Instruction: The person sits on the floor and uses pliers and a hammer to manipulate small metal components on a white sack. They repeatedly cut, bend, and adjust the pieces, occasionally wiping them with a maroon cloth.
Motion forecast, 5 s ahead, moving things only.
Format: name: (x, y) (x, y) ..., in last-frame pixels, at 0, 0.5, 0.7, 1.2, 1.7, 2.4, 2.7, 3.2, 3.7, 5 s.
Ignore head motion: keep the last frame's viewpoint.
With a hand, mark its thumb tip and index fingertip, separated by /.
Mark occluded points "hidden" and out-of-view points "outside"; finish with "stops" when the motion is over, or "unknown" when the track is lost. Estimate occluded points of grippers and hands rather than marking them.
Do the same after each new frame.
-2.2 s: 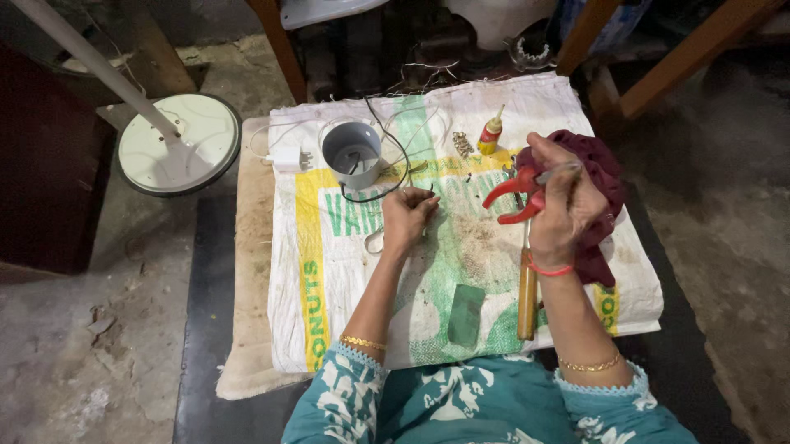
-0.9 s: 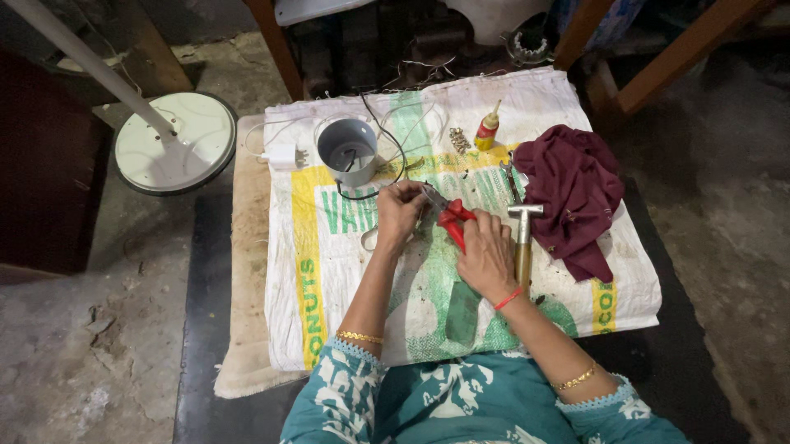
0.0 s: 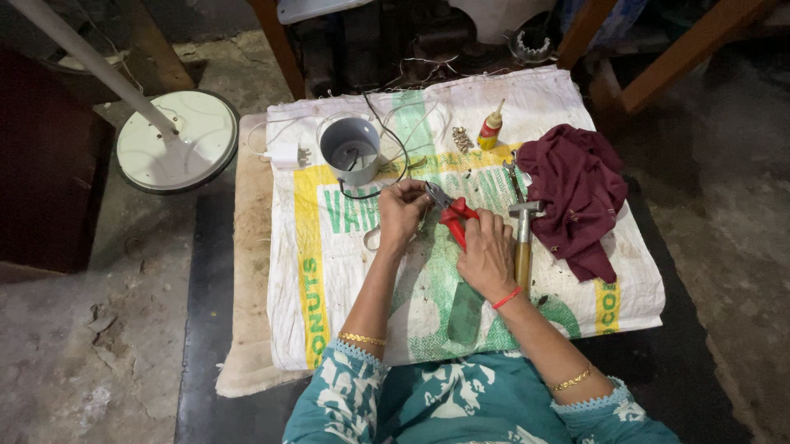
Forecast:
red-handled cutting pliers: (456, 212) (454, 213) (454, 214) (468, 223) (470, 223) (459, 216) (457, 214) (455, 214) (452, 213) (466, 218)
small metal ring component: (427, 192) (427, 194) (428, 193) (441, 194) stops
right hand: (468, 248)/(470, 228) (469, 240)/(468, 228) (470, 241)/(471, 226) (483, 260)/(480, 249) (484, 254)/(483, 243) (462, 256)/(471, 231) (459, 255)/(467, 228) (458, 252)/(464, 221) (454, 249)/(461, 226) (473, 254)/(470, 235)

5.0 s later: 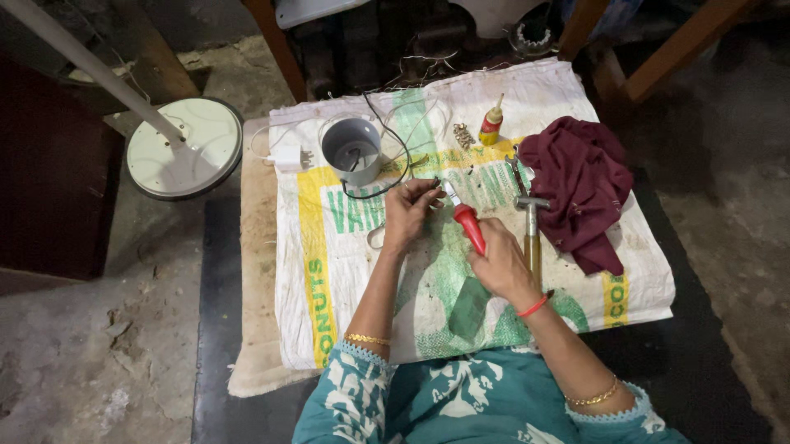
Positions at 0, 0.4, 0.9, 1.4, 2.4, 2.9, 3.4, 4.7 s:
right hand: (473, 251)/(470, 232) (460, 254)/(466, 231) (463, 252)/(467, 223) (484, 256)/(480, 251) (467, 253)/(470, 224) (468, 253)/(470, 222) (488, 258)/(484, 251) (466, 222)/(497, 211)

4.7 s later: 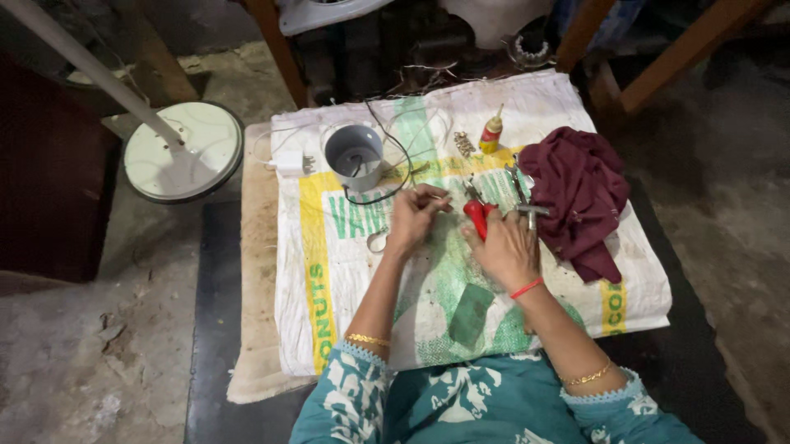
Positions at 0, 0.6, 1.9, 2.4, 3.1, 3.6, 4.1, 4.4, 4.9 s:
red-handled cutting pliers: (478, 213) (487, 236) stops
left hand: (444, 201)/(446, 197) (442, 205)/(444, 205) (444, 207)/(447, 207) (444, 209)/(446, 206) (445, 208)/(445, 209) (442, 209)/(443, 208) (442, 205)/(445, 204) (451, 211)/(444, 216) (460, 210)/(454, 216)
right hand: (465, 228)/(494, 218) (455, 201)/(455, 193) (460, 191)/(466, 194) (457, 197)/(459, 195) (456, 199)/(461, 198) (455, 196)/(462, 194) (446, 201)/(451, 196) (452, 196)/(457, 198) (460, 188)/(459, 194)

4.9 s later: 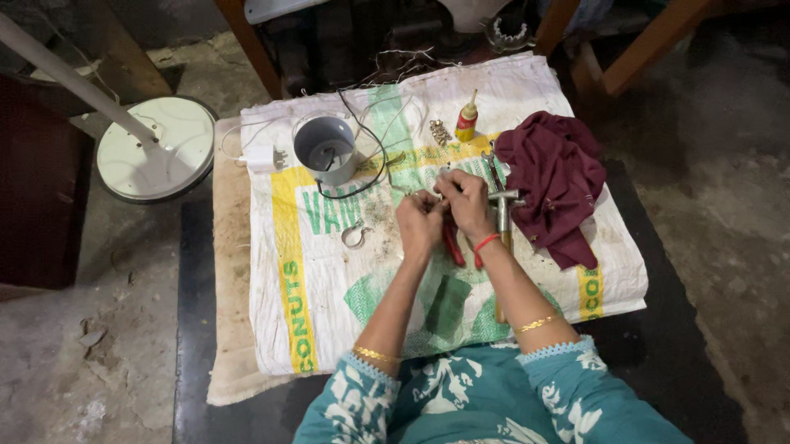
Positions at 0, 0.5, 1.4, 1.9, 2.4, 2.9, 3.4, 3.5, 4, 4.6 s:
red-handled cutting pliers: (453, 224) (453, 224) (441, 221) (426, 226) (425, 228) (449, 231) (456, 228) (457, 226) (483, 199) (448, 200)
small metal ring component: (438, 197) (438, 189) (424, 187) stops
left hand: (442, 201)/(437, 208) (432, 194)/(434, 186) (423, 192)/(426, 183) stops
right hand: (441, 179)/(441, 186) (448, 171)/(439, 171) (469, 251)/(464, 243) (455, 254)/(452, 230) (454, 253)/(460, 234) (454, 232)/(456, 224) (466, 209)/(471, 195) (458, 211)/(468, 201) (495, 190)/(497, 178) (456, 208)/(456, 214)

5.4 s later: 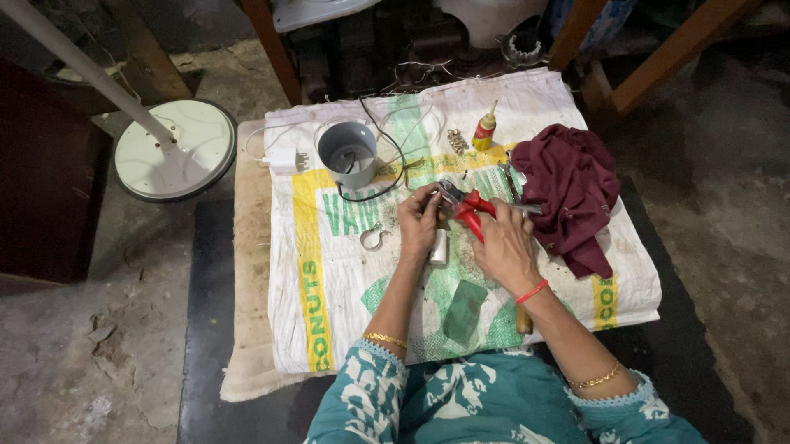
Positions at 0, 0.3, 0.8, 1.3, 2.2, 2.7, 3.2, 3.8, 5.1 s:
right hand: (477, 243)/(484, 216) (478, 242)/(483, 214) (489, 237)/(483, 215) (481, 241)/(476, 233) (477, 244)/(476, 241) (482, 242)/(475, 242) (484, 247)/(471, 245) (474, 251)/(467, 246) (482, 236)/(470, 221)

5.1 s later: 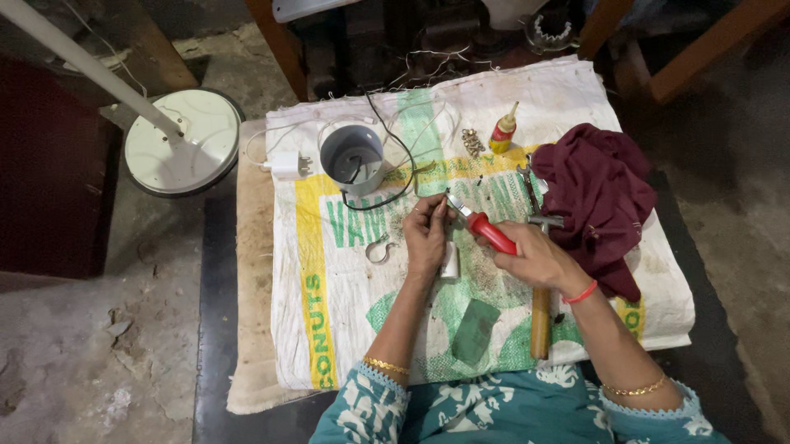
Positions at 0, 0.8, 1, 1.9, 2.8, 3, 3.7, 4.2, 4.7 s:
red-handled cutting pliers: (480, 226) (487, 234) (491, 236) (490, 241) (488, 245) (491, 241) (531, 271) stops
small metal ring component: (446, 196) (450, 197) (451, 198) (449, 204) (449, 207) (451, 205) (446, 218) (461, 216) (464, 224)
left hand: (443, 203)/(449, 199) (447, 206)/(452, 198) (448, 206)/(454, 199) (449, 209)/(454, 200) (450, 210)/(454, 205) (448, 209)/(454, 202) (454, 216)/(435, 183) (461, 217)/(460, 220) (462, 221)/(460, 225)
right hand: (497, 260)/(485, 241) (502, 256)/(500, 245) (504, 257)/(500, 243) (507, 262)/(502, 234) (515, 251)/(509, 234) (509, 256)/(513, 245) (450, 218)/(452, 202) (458, 203)/(462, 204) (504, 173)/(504, 183)

